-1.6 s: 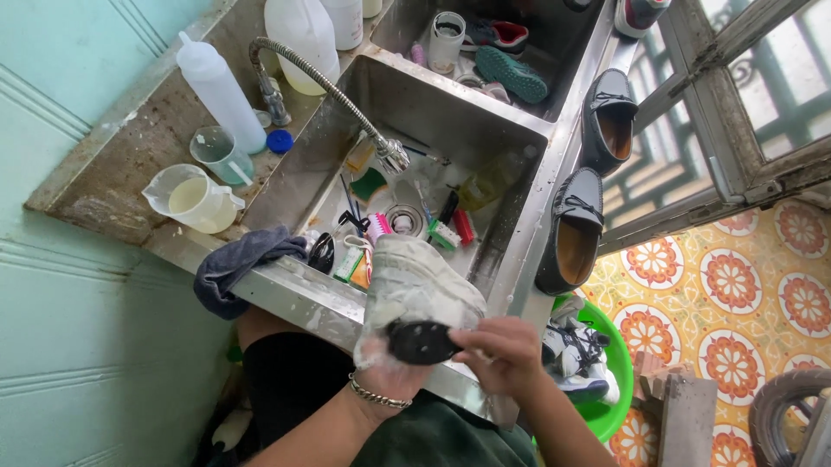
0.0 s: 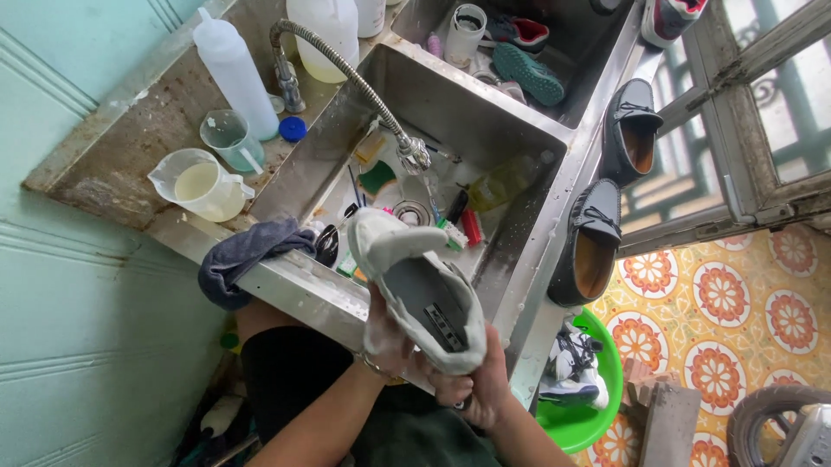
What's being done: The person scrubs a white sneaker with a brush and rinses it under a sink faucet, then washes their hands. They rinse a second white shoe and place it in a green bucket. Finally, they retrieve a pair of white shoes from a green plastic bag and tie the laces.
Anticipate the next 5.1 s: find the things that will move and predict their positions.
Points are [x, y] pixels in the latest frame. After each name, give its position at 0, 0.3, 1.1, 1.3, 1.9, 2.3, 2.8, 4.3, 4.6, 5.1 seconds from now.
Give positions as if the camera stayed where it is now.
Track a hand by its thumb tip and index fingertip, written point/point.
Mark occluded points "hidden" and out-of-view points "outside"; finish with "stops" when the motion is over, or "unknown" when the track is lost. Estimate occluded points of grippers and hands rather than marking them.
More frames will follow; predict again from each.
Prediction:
white sneaker: [415, 288] [362, 261] [385, 241] [403, 248] [417, 253] [451, 247] [466, 239] [467, 270] [473, 269] [458, 256]
black scrubbing brush: hidden [466, 270] [457, 278] [487, 232] [513, 242] [473, 263] [484, 269] [475, 331] [471, 348] [454, 331]
left hand: [370, 284]/[401, 284] [338, 244]/[390, 233] [348, 220]/[387, 219] [376, 222]/[405, 231] [383, 221]/[416, 239] [442, 219]/[451, 249] [458, 219]/[468, 234] [477, 254]/[462, 270] [464, 257]/[468, 254] [452, 245]/[455, 248]
right hand: [481, 323]/[424, 347] [481, 302]/[478, 279] [480, 299]/[471, 288] [518, 273]/[506, 252] [538, 283]/[531, 258] [478, 249]/[477, 250] [491, 267]/[487, 274] [495, 366]/[491, 349] [484, 380]/[479, 372] [463, 353]/[457, 347]

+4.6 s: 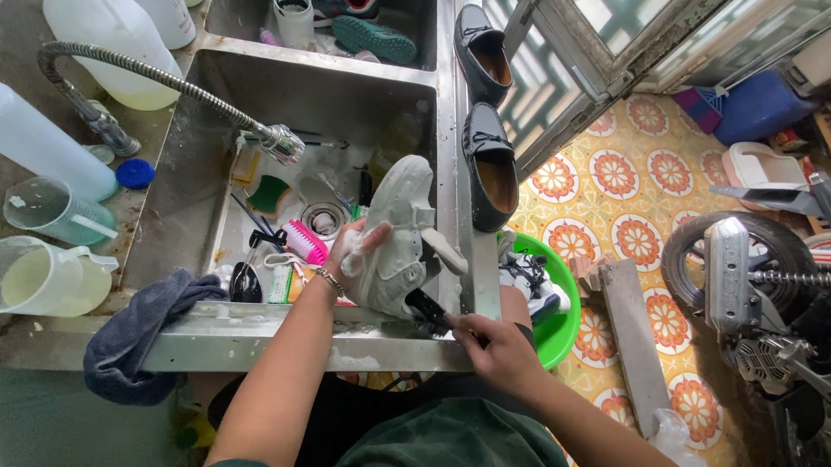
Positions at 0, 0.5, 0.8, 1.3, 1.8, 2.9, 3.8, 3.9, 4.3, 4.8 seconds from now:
white sneaker: [400, 237] [381, 232] [391, 239] [386, 233] [392, 238] [396, 242] [396, 242] [397, 245] stops
black scrubbing brush: [430, 310] [407, 303] [436, 267] [411, 296] [425, 256] [429, 282] [425, 268] [421, 292] [433, 282] [443, 269]
left hand: [385, 228]/[390, 227] [369, 223]/[377, 227] [382, 221]/[374, 242] [383, 222]/[386, 233] [386, 225]/[379, 240] [389, 224]/[380, 242] [394, 222]/[388, 239] [396, 223]/[391, 239] [402, 223]/[397, 238] [401, 228]/[395, 241]
right hand: [454, 333]/[447, 329] [424, 318]/[418, 316] [472, 293]/[457, 275] [424, 301]/[415, 302] [440, 281]/[426, 280] [457, 308]/[445, 291] [453, 288]/[439, 287] [456, 305]/[447, 305] [466, 287]/[467, 289] [476, 279]/[477, 284]

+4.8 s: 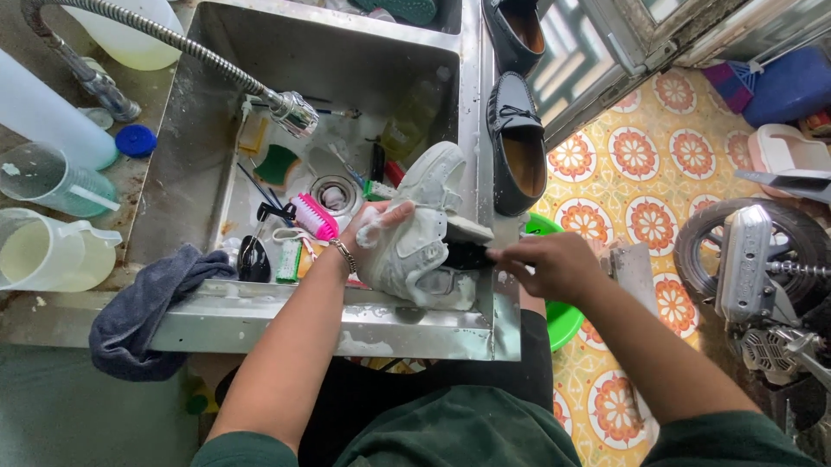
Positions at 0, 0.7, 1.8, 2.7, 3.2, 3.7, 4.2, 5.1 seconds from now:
white sneaker: [418, 230] [388, 205] [300, 151] [320, 170] [320, 170] [320, 170] [320, 170] [351, 167]
black scrubbing brush: [470, 257] [463, 233] [409, 185] stops
white shoelaces: hidden hidden [404, 262] [388, 209] [462, 117] [358, 183] [379, 152] [394, 135]
metal faucet handle: [100, 84] [100, 84] [100, 84] [100, 84] [100, 84] [100, 84] [103, 64] [94, 54]
left hand: [421, 207]/[414, 220] [376, 188]/[360, 211] [271, 131]/[289, 173] [358, 159]/[345, 160] [343, 178]/[350, 176] [281, 155]/[278, 127] [173, 72]/[122, 54] [335, 173]/[337, 179]
right hand: [500, 265]/[500, 270] [487, 273]/[471, 260] [408, 289]/[409, 279] [401, 214]/[390, 213] [476, 73]/[478, 53] [357, 191]/[362, 198] [369, 161]/[373, 156] [386, 142]/[387, 136]

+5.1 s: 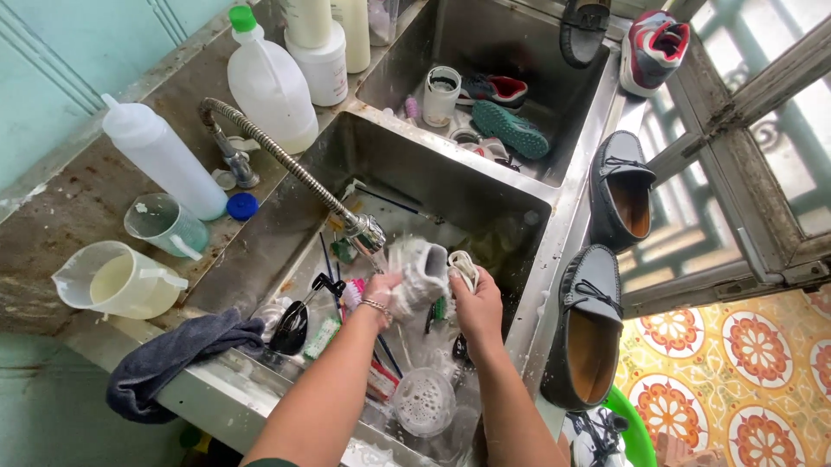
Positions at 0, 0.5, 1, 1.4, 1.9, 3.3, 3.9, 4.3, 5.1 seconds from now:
white sneaker: [415, 275] [411, 281] [384, 286] stops
white shoelaces: [462, 269] [458, 271] [463, 282] [415, 282] [445, 271] [422, 323] [447, 319] [436, 319] [425, 340]
left hand: [400, 273]/[401, 277] [391, 296]/[384, 273] [416, 283]/[423, 292] [408, 254]/[449, 246] [429, 267]/[451, 240] [441, 282]/[460, 264] [442, 284]/[466, 273] [424, 272]/[455, 261] [427, 276]/[450, 266]
right hand: [451, 274]/[456, 266] [450, 276]/[450, 275] [501, 253]/[472, 276] [437, 291]/[441, 271] [404, 305]/[425, 263] [410, 311]/[421, 262] [447, 312]/[464, 265] [424, 311]/[436, 265] [415, 320]/[428, 278]

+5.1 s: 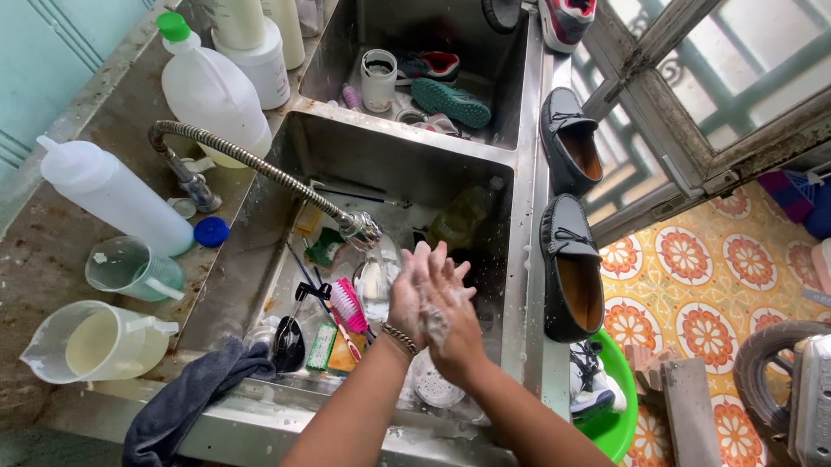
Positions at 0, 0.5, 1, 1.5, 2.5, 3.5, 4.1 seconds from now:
white shoelaces: [432, 318] [437, 301] [451, 279] [424, 308] [425, 265] [419, 255] [445, 282]
left hand: [418, 258]/[437, 243] [413, 253]/[439, 244] [443, 272]/[461, 258] [406, 237]/[442, 231] [370, 230]/[386, 213] [410, 221]/[441, 226] [444, 251]/[464, 238]
right hand: [420, 302]/[422, 260] [427, 289]/[425, 246] [439, 272]/[435, 234] [413, 296]/[413, 254] [422, 244]/[417, 237] [402, 244]/[408, 216] [448, 258]/[451, 217]

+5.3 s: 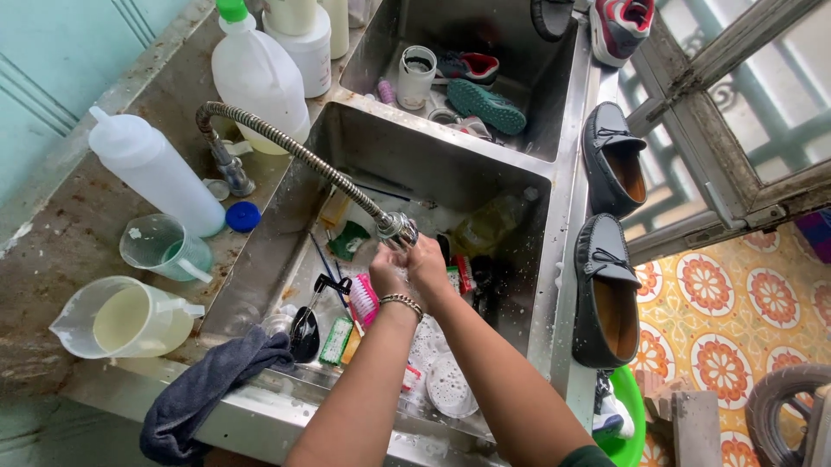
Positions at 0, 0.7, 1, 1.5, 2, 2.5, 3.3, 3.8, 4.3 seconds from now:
left hand: [375, 233]/[388, 222] [395, 242]/[396, 230] [400, 246]/[397, 232] [386, 238]/[416, 244] [365, 234]/[383, 225] [374, 240]/[389, 242] [399, 234]/[407, 233] [401, 231]/[409, 225] [409, 242]/[417, 233]
right hand: [402, 236]/[392, 259] [406, 242]/[397, 255] [404, 242]/[409, 223] [434, 239]/[421, 227] [401, 251]/[397, 233] [419, 221]/[408, 245] [426, 216]/[411, 254] [401, 254]/[396, 241] [409, 249]/[402, 237]

